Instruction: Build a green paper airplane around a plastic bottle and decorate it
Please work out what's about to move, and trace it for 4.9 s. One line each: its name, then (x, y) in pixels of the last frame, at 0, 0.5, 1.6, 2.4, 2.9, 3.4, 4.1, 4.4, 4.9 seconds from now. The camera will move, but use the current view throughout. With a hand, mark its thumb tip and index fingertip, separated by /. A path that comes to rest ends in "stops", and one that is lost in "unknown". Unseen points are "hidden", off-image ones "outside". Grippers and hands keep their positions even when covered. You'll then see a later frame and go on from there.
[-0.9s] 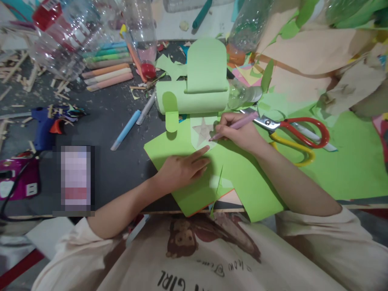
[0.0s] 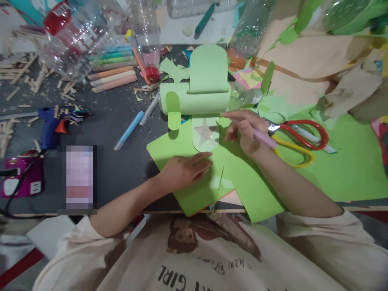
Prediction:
green paper and plastic bottle airplane: (207, 99) (205, 86) (211, 87) (212, 102) (205, 102) (205, 102) (200, 113) stops
pink marker pen: (257, 133) (252, 93) (254, 107) (276, 111) (256, 113) (258, 108) (238, 165) (230, 136) (232, 140)
left hand: (205, 168)/(208, 164) (196, 170)/(210, 168) (176, 138)/(188, 136) (189, 152)/(208, 146) (192, 154)/(200, 158) (185, 146)/(200, 141) (186, 152)/(200, 153) (190, 154)/(202, 157) (184, 151)/(196, 152)
right hand: (232, 120)/(222, 124) (229, 110)/(240, 99) (233, 104)/(236, 105) (246, 112)/(270, 89) (226, 123)/(246, 94) (225, 121)/(242, 97) (222, 166)/(208, 154) (217, 132)/(201, 127) (213, 136)/(210, 137)

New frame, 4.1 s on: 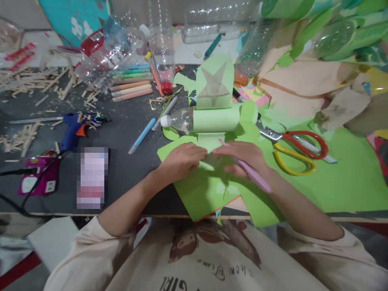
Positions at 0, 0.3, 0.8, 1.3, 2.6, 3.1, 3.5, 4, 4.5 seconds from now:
pink marker pen: (247, 168) (237, 143) (239, 146) (226, 149) (228, 149) (240, 148) (244, 149) (254, 152) (246, 147)
left hand: (194, 157)/(207, 158) (198, 160)/(208, 163) (192, 156)/(204, 158) (193, 159)/(200, 161) stops
right hand: (232, 169)/(217, 158) (226, 139)/(209, 134) (221, 142)/(217, 144) (207, 151)/(207, 150) (212, 151)/(213, 153) (221, 150)/(226, 153) (226, 148)/(227, 152) (227, 146)/(231, 150) (223, 148)/(225, 151)

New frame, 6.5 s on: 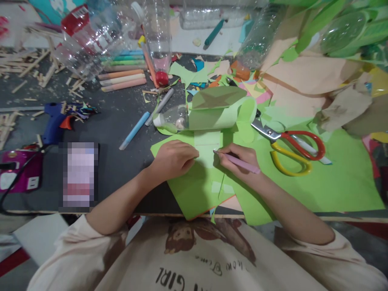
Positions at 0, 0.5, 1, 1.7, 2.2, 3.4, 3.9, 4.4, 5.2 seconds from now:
pink marker pen: (237, 162) (232, 167) (228, 173) (239, 152) (230, 146) (230, 156) (228, 163) (223, 135) (215, 92)
right hand: (219, 155)/(219, 162) (214, 161)/(214, 168) (209, 166)/(208, 173) (218, 151)/(217, 149) (217, 145)/(216, 141) (215, 158)/(214, 160) (213, 166)/(213, 169) unknown

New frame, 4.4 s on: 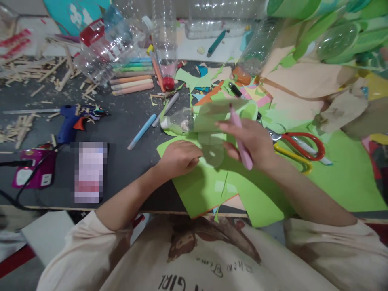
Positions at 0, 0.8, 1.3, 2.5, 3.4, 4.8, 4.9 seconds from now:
pink marker pen: (226, 136) (219, 96) (251, 144) (236, 140) (243, 143) (225, 150) (224, 150)
left hand: (194, 154)/(198, 158) (192, 151)/(198, 154) (193, 154)/(199, 158) (190, 144)/(203, 142) (189, 146)/(202, 136) (189, 146)/(204, 141) (189, 146)/(203, 141)

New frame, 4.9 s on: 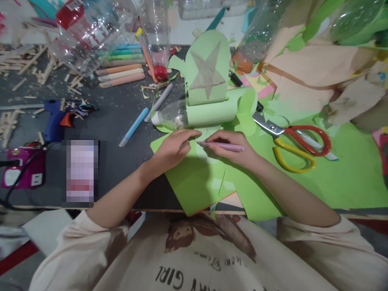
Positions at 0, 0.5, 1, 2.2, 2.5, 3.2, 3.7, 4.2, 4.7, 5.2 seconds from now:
pink marker pen: (221, 146) (228, 146) (245, 153) (235, 138) (234, 136) (233, 137) (234, 139) (234, 136) stops
left hand: (185, 142)/(200, 136) (185, 143)/(200, 136) (184, 143)/(199, 137) (187, 142)/(201, 136) (187, 143)/(202, 126) stops
right hand: (207, 147)/(206, 149) (212, 148)/(215, 152) (225, 154)/(228, 160) (218, 135)/(222, 138) (219, 134)/(220, 134) (215, 136)/(221, 138) (215, 138)/(222, 143) (217, 134)/(222, 135) (216, 138)/(224, 144) (217, 134)/(222, 139)

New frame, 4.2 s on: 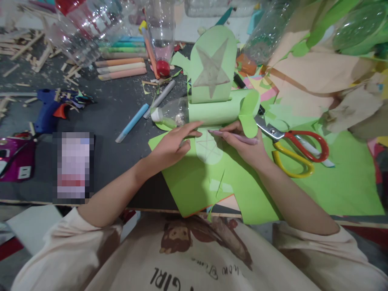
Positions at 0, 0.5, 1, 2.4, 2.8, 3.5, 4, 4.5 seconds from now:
pink marker pen: (235, 137) (235, 141) (236, 138) (237, 139) (240, 139) (225, 147) stops
right hand: (218, 134)/(222, 136) (216, 138)/(224, 145) (217, 135)/(222, 140) (219, 136)/(224, 142) (220, 138)/(226, 143) (209, 148)/(209, 147) stops

